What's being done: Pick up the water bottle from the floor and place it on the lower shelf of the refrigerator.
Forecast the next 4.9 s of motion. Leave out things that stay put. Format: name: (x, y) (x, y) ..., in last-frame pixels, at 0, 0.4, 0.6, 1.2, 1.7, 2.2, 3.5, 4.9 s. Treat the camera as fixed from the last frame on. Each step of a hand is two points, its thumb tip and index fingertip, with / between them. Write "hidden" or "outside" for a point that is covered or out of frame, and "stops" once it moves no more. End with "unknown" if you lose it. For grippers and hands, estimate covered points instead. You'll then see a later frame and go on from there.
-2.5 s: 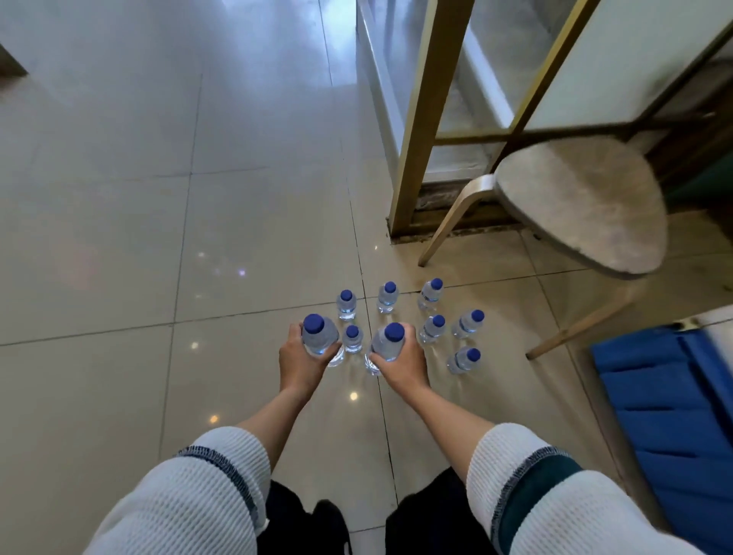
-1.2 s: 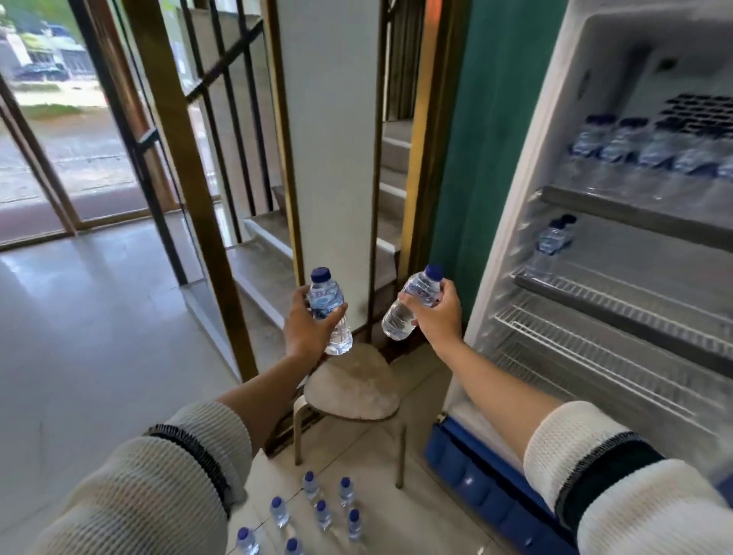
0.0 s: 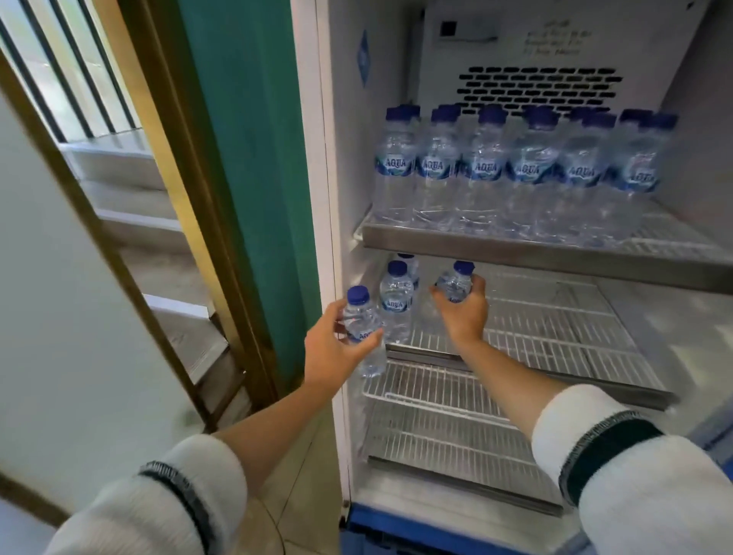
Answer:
small water bottle with blue cap: (364, 331) (380, 324) (383, 315) (419, 307) (436, 301) stops
small water bottle with blue cap: (451, 293) (433, 290) (436, 289) (447, 289) (455, 284) stops
left hand: (380, 332)/(356, 304) (395, 320)/(369, 293) (402, 312)/(371, 287) (445, 310)/(406, 282) (457, 307)/(422, 282) (417, 338)/(381, 314) (415, 351)/(376, 324) outside
right hand: (431, 288)/(458, 279) (411, 298)/(443, 270) (420, 308)/(447, 272) (430, 312)/(452, 278) (458, 347)/(463, 314) (437, 345)/(444, 317) (428, 348)/(451, 309) outside

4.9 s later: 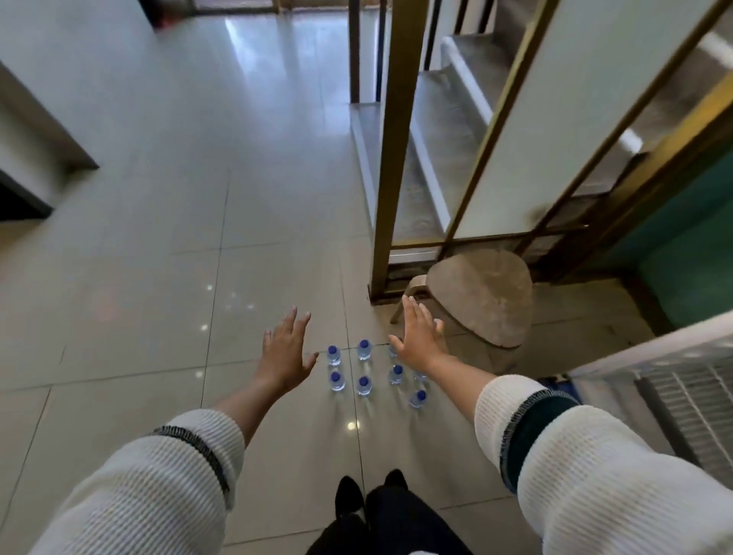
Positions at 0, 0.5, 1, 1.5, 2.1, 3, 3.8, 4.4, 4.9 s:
small water bottle with blue cap: (337, 381) (337, 381) (336, 380) (333, 372) (345, 294) (685, 250) outside outside outside
small water bottle with blue cap: (364, 386) (364, 386) (362, 382) (365, 364) (412, 290) outside hidden outside outside
left hand: (318, 351)/(305, 311) (331, 385)/(319, 364) (346, 387)/(326, 372) (345, 377)/(331, 367) (363, 304)/(337, 280) (697, 286)/(683, 220) outside outside outside
right hand: (389, 334)/(406, 294) (359, 377)/(373, 350) (352, 389)/(366, 376) (356, 369)/(371, 362) (395, 292)/(424, 280) outside outside outside outside

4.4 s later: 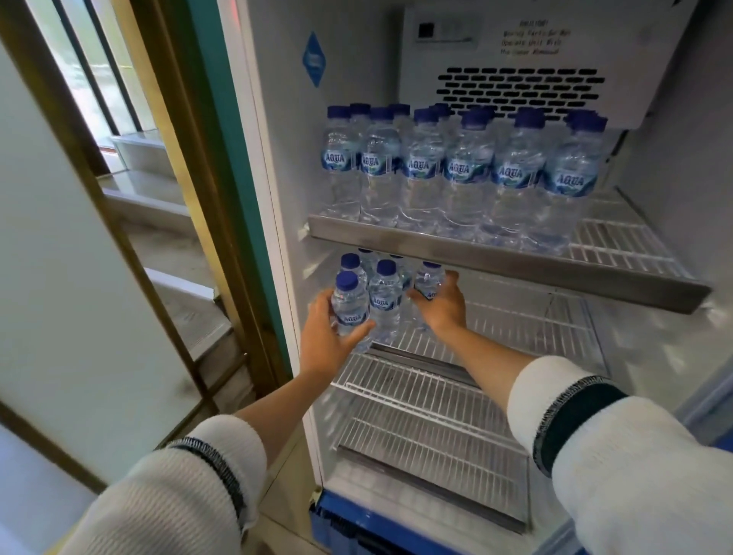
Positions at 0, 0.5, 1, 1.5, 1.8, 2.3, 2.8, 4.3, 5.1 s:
small water bottle with blue cap: (350, 310) (354, 305) (375, 312) (427, 309) (426, 306) (427, 311) (419, 307) stops
small water bottle with blue cap: (426, 292) (420, 293) (426, 277) stops
left hand: (375, 323)/(343, 290) (374, 316)/(340, 285) (397, 322)/(364, 293) (444, 322)/(408, 290) (443, 323)/(406, 290) (378, 374)/(374, 340) (372, 401)/(368, 340) outside outside
right hand: (407, 289)/(438, 276) (412, 318)/(436, 299) (415, 324)/(445, 302) (468, 348)/(481, 331) (468, 349)/(477, 337) (409, 345)/(429, 319) (401, 339)/(424, 316) outside/(133, 500) outside

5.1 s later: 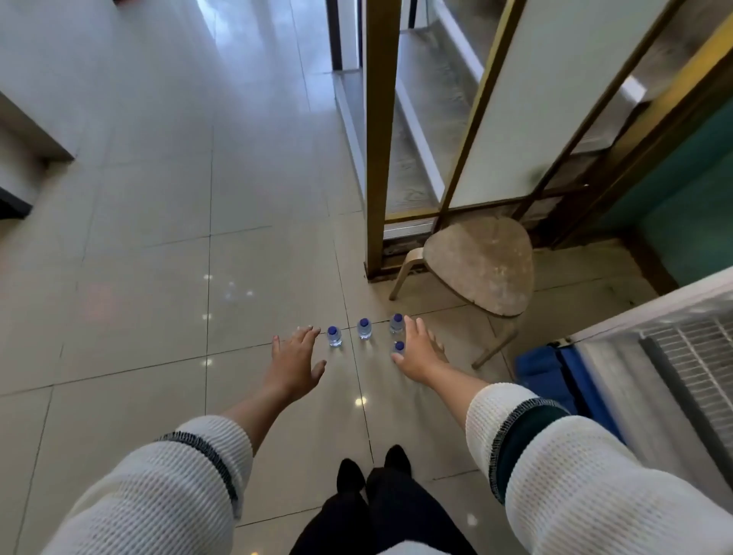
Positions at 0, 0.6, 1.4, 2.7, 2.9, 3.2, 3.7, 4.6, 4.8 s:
small water bottle with blue cap: (333, 336) (333, 336) (333, 333) (334, 127) (439, 92) outside outside outside outside
small water bottle with blue cap: (364, 328) (364, 328) (363, 328) (476, 151) (651, 120) outside hidden outside outside
left hand: (323, 357)/(317, 324) (339, 357)/(332, 342) (343, 337)/(330, 327) (361, 133)/(330, 72) (477, 101)/(448, 13) outside outside outside outside
right hand: (393, 354)/(409, 315) (362, 336)/(375, 318) (357, 334)/(365, 320) (467, 121)/(520, 104) (634, 77)/(721, 51) outside outside outside outside

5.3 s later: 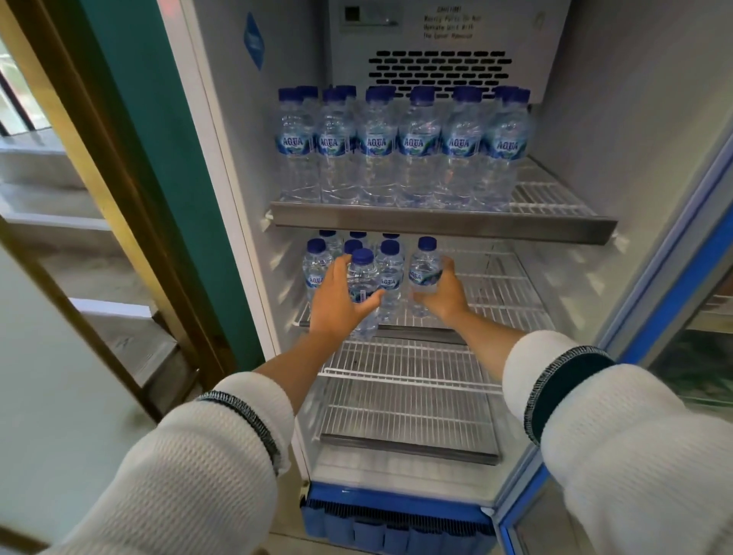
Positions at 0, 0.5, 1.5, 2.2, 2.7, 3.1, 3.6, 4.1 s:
small water bottle with blue cap: (363, 293) (362, 293) (372, 293) (432, 279) (434, 279) (430, 283) (428, 281) (419, 283)
small water bottle with blue cap: (424, 275) (431, 269) (429, 254) stops
left hand: (385, 290)/(348, 254) (384, 289)/(347, 259) (391, 289)/(357, 259) (453, 282)/(415, 254) (450, 300)/(415, 267) (381, 378)/(369, 317) (377, 383)/(367, 318) (387, 389)/(369, 319)
right hand: (409, 294)/(433, 261) (410, 289)/(433, 277) (423, 307)/(427, 277) (444, 336)/(459, 309) (445, 335)/(458, 309) (423, 311)/(442, 298) (415, 301)/(433, 292) (409, 306)/(424, 289)

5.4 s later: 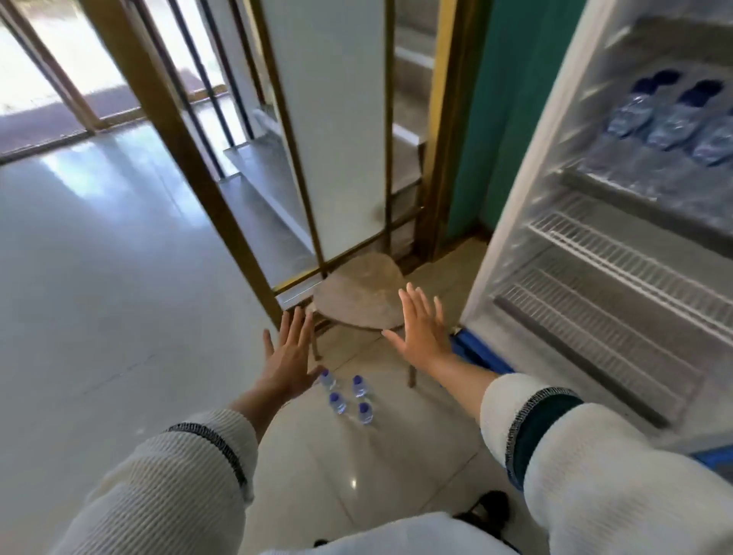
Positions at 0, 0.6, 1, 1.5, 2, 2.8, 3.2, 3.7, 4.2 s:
small water bottle with blue cap: (338, 403) (338, 403) (338, 403) (335, 403) (326, 400) (341, 263) (473, 216) (720, 172) (717, 166)
small water bottle with blue cap: (365, 413) (365, 413) (365, 413) (360, 404) (363, 407) (418, 277) (617, 242) outside outside
left hand: (327, 364)/(308, 309) (283, 416)/(274, 372) (319, 418)/(309, 391) (344, 407)/(333, 394) (337, 405)/(325, 393) (355, 275)/(336, 242) (497, 225)/(468, 194) outside/(727, 143) outside/(732, 131)
right hand: (384, 327)/(403, 286) (343, 392)/(356, 358) (350, 408)/(363, 384) (349, 409)/(362, 397) (354, 411)/(364, 399) (399, 276)/(434, 258) (590, 241)/(645, 226) outside outside

